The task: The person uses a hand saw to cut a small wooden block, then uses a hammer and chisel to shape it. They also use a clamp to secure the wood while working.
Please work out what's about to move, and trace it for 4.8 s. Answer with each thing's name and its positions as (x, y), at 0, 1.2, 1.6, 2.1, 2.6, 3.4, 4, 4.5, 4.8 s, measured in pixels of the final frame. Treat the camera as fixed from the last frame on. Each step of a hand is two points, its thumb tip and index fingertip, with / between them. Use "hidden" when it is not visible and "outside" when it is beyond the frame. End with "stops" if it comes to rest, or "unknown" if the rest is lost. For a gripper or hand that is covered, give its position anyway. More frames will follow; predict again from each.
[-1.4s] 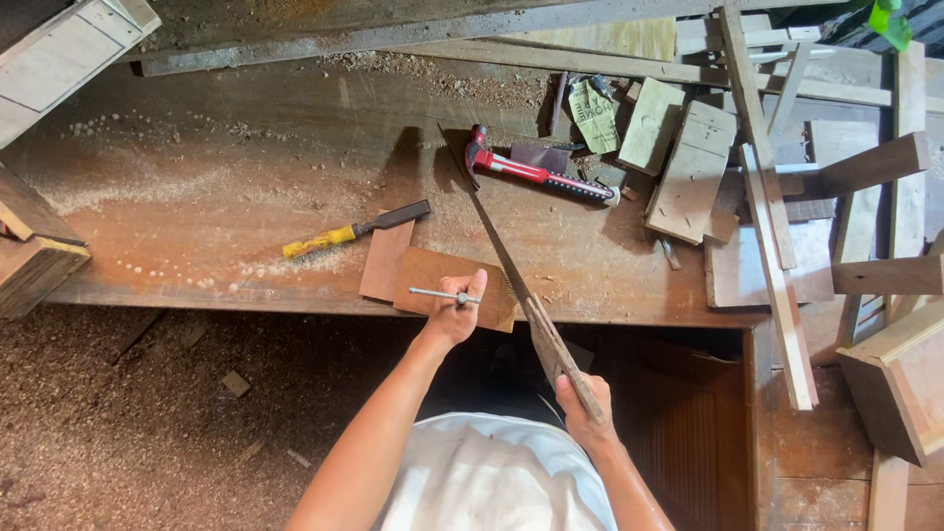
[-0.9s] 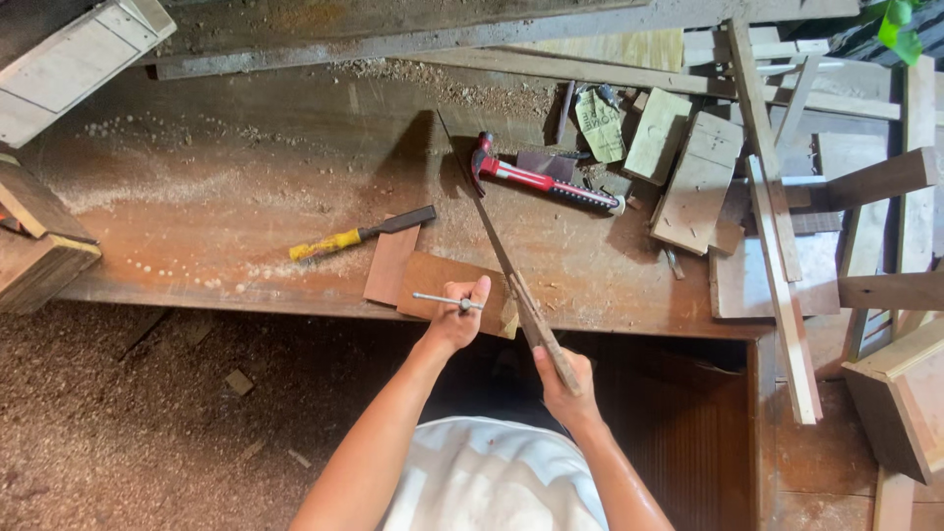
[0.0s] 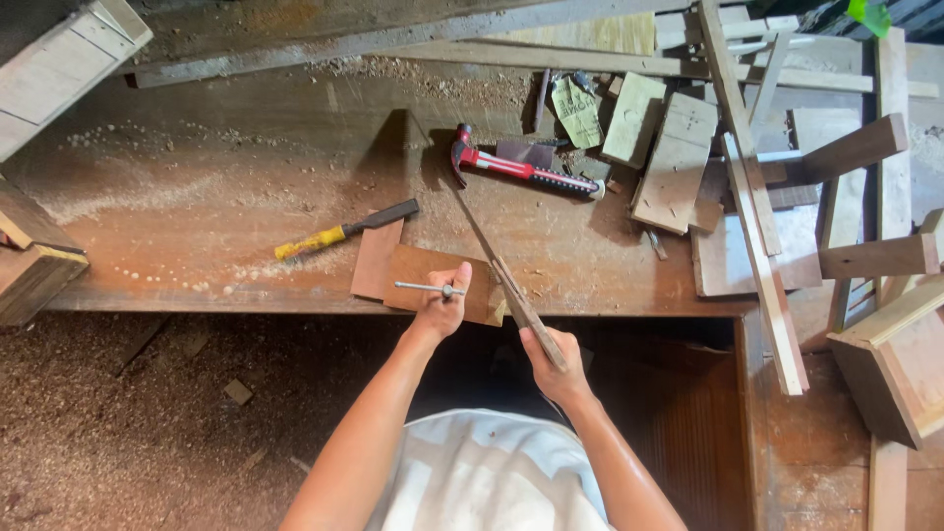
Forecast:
hand saw: (491, 257) (556, 224) (545, 171) (542, 147) (542, 147) (571, 160) (601, 138) stops
red claw hammer: (510, 167) (510, 167) (510, 167) (510, 167) (510, 167) (531, 170) (521, 207) (471, 217) (474, 202)
teal C-clamp: (445, 292) (437, 298) (451, 313) stops
left hand: (466, 267)/(452, 296) (459, 303)/(444, 281) (427, 268)/(430, 259) (423, 243)/(428, 241) (427, 236)/(432, 234) (511, 187)/(519, 158) (489, 202)/(493, 188) (412, 184)/(405, 163) (337, 242)/(316, 220)
right hand: (527, 338)/(537, 358) (580, 317)/(589, 317) (572, 254)/(576, 245) (489, 280)/(504, 256) (530, 215)/(539, 221) (601, 232)/(617, 219) (616, 197)/(639, 166) (492, 229)/(507, 224) (481, 226)/(493, 229)

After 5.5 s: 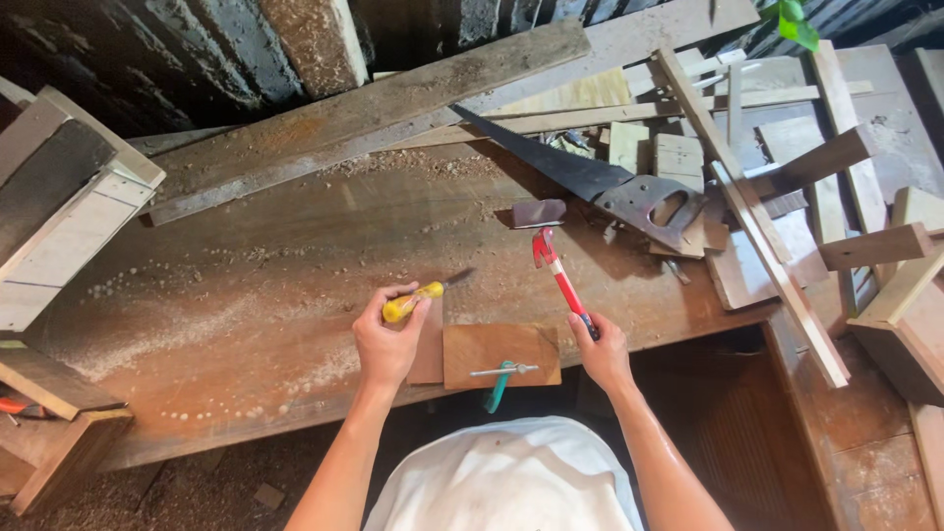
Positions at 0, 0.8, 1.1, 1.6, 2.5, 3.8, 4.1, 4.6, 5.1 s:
red claw hammer: (563, 283) (621, 296) (620, 291) (595, 270) (594, 254) (662, 231) (638, 264) (663, 239) (642, 252)
yellow-handled chisel: (425, 294) (542, 345) (545, 353) (550, 356) (560, 352) (568, 334) (573, 333) (567, 329) (560, 328)
left hand: (422, 302)/(410, 291) (579, 314)/(582, 341) (581, 318)/(589, 342) (584, 319)/(592, 348) (598, 313)/(602, 348) (610, 301)/(616, 330) (621, 304)/(619, 302) (606, 296)/(610, 323) (606, 298)/(608, 317)
right hand: (571, 318)/(578, 324) (659, 324)/(661, 333) (654, 314)/(655, 324) (632, 296)/(639, 310) (640, 275)/(653, 280) (763, 215)/(745, 200) (739, 234)/(730, 213) (767, 231)/(745, 209) (744, 242)/(738, 212)

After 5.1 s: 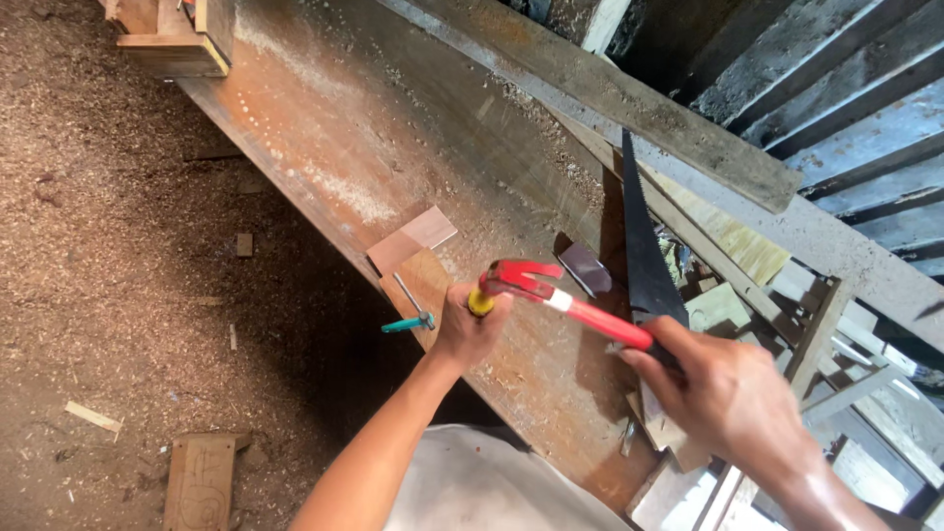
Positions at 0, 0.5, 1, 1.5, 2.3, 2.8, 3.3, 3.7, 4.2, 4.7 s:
red claw hammer: (575, 308) (574, 317) (602, 298) (563, 324) (575, 290) (547, 333) (604, 331) (552, 326) (609, 306) (558, 318)
yellow-handled chisel: (479, 302) (483, 305) (478, 302) (471, 309) (465, 316) (476, 318) (474, 304) (480, 311) (475, 300) (476, 298)
left hand: (509, 296)/(497, 313) (507, 299)/(503, 310) (508, 286)/(493, 307) (495, 302)/(504, 304) (493, 297)/(475, 323) (502, 308)/(506, 310) (502, 300)/(508, 293) (507, 303)/(515, 300) (503, 287)/(485, 312) (503, 296)/(493, 311)
right hand: (627, 367)/(656, 346) (627, 369)/(651, 356) (626, 368)/(643, 354) (612, 374)/(640, 361) (627, 352)/(648, 340) (608, 383)/(632, 370) (616, 379)/(627, 353) (620, 385)/(642, 368) (635, 386)/(660, 370) (608, 401)/(644, 389)

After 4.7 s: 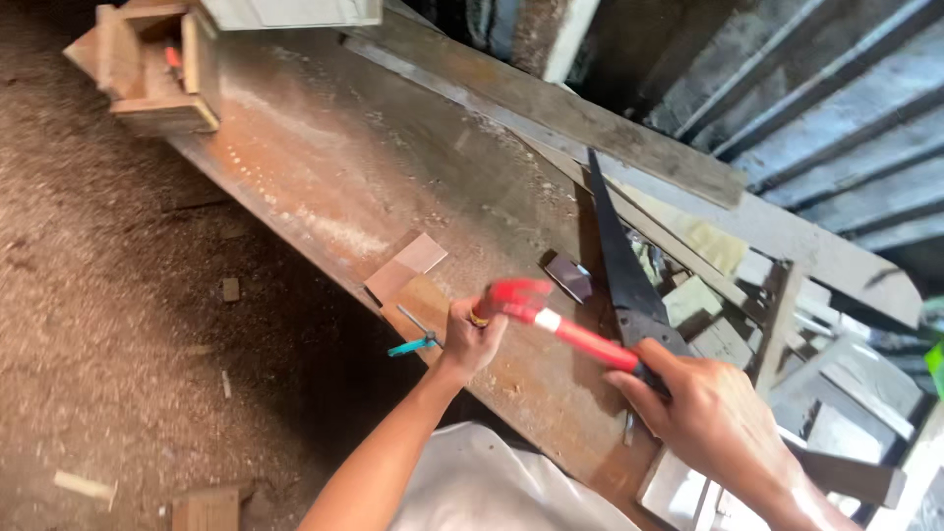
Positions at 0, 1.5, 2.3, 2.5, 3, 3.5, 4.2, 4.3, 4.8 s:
red claw hammer: (561, 326) (570, 337) (546, 317) (615, 331) (539, 325) (574, 336) (573, 327) (548, 333) (572, 285)
left hand: (504, 312)/(496, 327) (501, 314)/(500, 319) (495, 298)/(484, 323) (502, 299)/(485, 321) (491, 304)/(499, 306) (496, 300)/(493, 311) (497, 303)/(493, 312) (499, 307)/(494, 316) (520, 312)/(495, 335)
right hand: (616, 395)/(645, 381) (592, 384)/(608, 374) (592, 377)/(606, 370) (607, 371)/(614, 359) (586, 382)/(607, 371) (593, 383)/(602, 366) (601, 388)/(619, 383) (592, 384)/(606, 376) (583, 339)/(588, 350)

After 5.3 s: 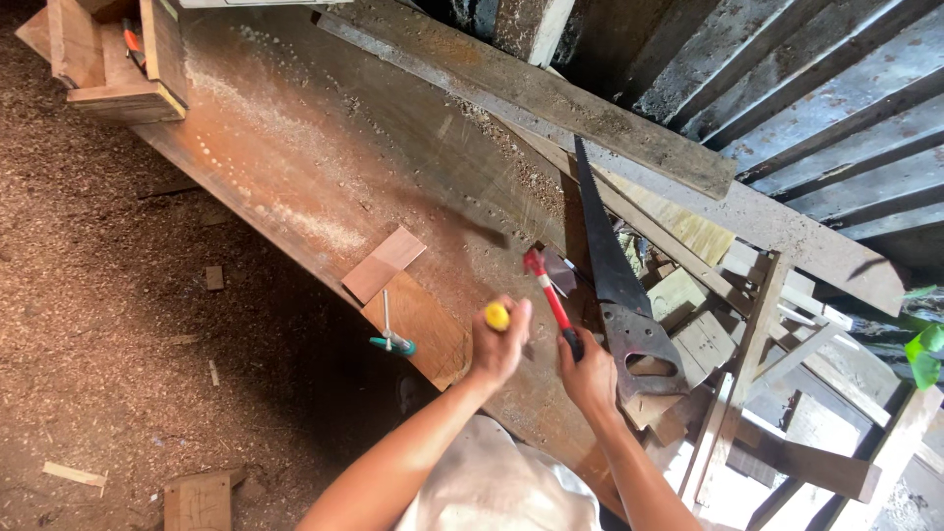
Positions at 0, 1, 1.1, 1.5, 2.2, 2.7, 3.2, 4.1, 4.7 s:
yellow-handled chisel: (499, 319) (507, 296) stops
left hand: (527, 305)/(519, 326) (386, 354)/(359, 333) (400, 356)/(378, 326) (403, 346)/(394, 331) (397, 345)/(393, 335) (392, 342)/(390, 331) (390, 340)/(391, 328) (403, 344)/(401, 328) (401, 344)/(401, 329)
right hand: (563, 340)/(572, 332) (394, 357)/(409, 310) (374, 345)/(387, 302) (404, 334)/(391, 341) (380, 335)/(369, 306) (385, 336)/(366, 283) (391, 351)/(358, 333) (401, 349)/(413, 318) (395, 346)/(397, 327)

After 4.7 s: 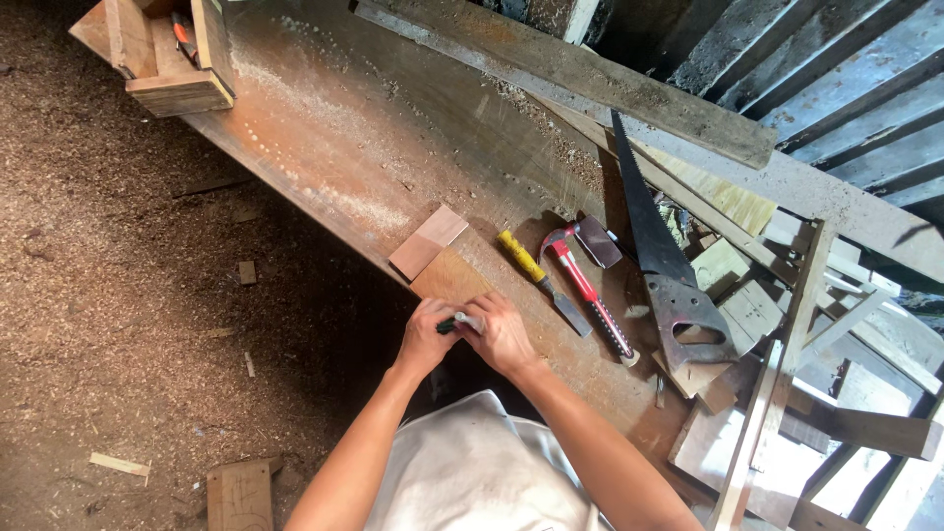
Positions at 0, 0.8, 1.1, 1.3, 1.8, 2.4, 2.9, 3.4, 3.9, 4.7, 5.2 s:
teal C-clamp: (456, 322) (455, 321) (461, 313) (472, 307) (468, 305) (460, 309) (456, 310) (457, 315) stops
small brown wooden block: (453, 286) (453, 286) (478, 292) (486, 299) (477, 300) (476, 298) (475, 299) (462, 296) (452, 304) stops
left hand: (458, 331)/(457, 315) (449, 327)/(453, 308) (452, 316)/(465, 297) (437, 303)/(477, 277) (436, 303)/(480, 258) (433, 304)/(482, 261) (424, 300)/(484, 260) (427, 325)/(440, 249) (384, 335)/(451, 283) (390, 323)/(462, 288) (458, 330)/(477, 306)
right hand: (456, 331)/(457, 312) (447, 334)/(463, 309) (449, 313)/(461, 302) (461, 305)/(473, 299) (463, 299)/(471, 297) (459, 302)/(468, 299) (452, 303)/(464, 298) (456, 301)/(468, 301) (463, 307)/(475, 304) (460, 310)/(476, 317) (457, 311)/(472, 316)

